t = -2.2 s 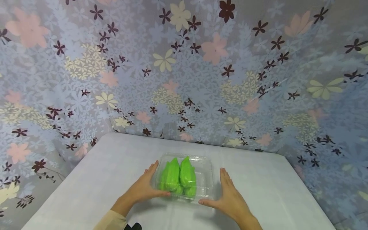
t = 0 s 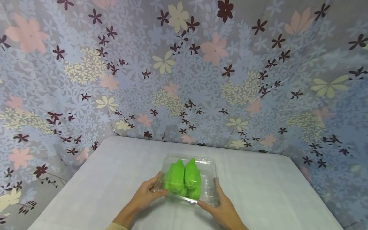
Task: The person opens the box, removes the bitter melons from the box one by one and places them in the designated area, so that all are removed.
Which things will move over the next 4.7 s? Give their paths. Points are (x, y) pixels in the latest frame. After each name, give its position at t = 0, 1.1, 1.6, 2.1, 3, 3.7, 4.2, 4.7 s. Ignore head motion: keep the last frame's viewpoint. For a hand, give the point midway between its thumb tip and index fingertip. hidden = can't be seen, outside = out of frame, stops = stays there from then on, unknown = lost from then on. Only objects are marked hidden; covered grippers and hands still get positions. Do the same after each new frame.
left hand: (169, 179) (167, 178) (172, 166) (175, 175) (174, 176) unknown
right hand: (213, 187) (214, 188) (216, 188) (216, 189) (207, 170) (201, 172) stops

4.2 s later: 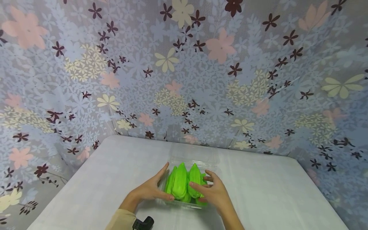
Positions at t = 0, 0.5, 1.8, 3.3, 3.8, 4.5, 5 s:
green bitter melon: (195, 181) (194, 181) (205, 172) (257, 180) (264, 184) (273, 188) (274, 191)
right hand: (202, 174) (202, 177) (211, 170) (262, 178) unknown

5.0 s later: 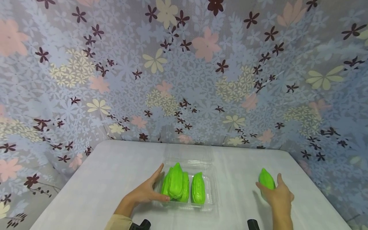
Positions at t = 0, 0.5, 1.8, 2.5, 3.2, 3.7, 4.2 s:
right hand: (274, 178) (270, 170) (218, 167) (204, 176) (200, 181) stops

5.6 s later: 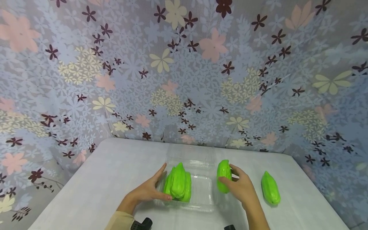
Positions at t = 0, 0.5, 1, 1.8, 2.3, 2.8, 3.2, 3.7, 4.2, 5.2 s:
green bitter melon: (224, 176) (242, 178) (253, 182) (250, 179) stops
right hand: (229, 169) (247, 172) (257, 180) (257, 175) (253, 170) (243, 163) (229, 164) (209, 168) (191, 175) (185, 177)

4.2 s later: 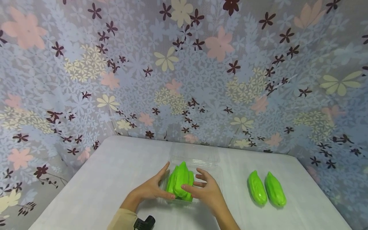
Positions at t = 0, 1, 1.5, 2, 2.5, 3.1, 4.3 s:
green bitter melon: (181, 180) (181, 178) (180, 175) (195, 167) (218, 164) (235, 173) (243, 180)
right hand: (195, 174) (188, 176) (189, 175) (201, 168) (225, 165) (241, 173) (249, 182)

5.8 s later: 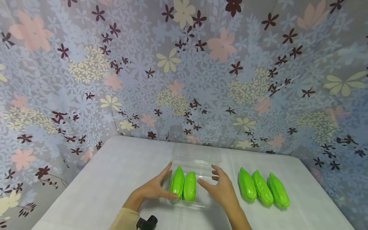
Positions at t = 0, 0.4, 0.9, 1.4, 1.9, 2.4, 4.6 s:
green bitter melon: (190, 187) (190, 187) (190, 187) (190, 185) (191, 184) (207, 178) (295, 223)
right hand: (210, 170) (201, 176) (197, 178) (194, 179) (195, 179) (212, 173) (295, 209)

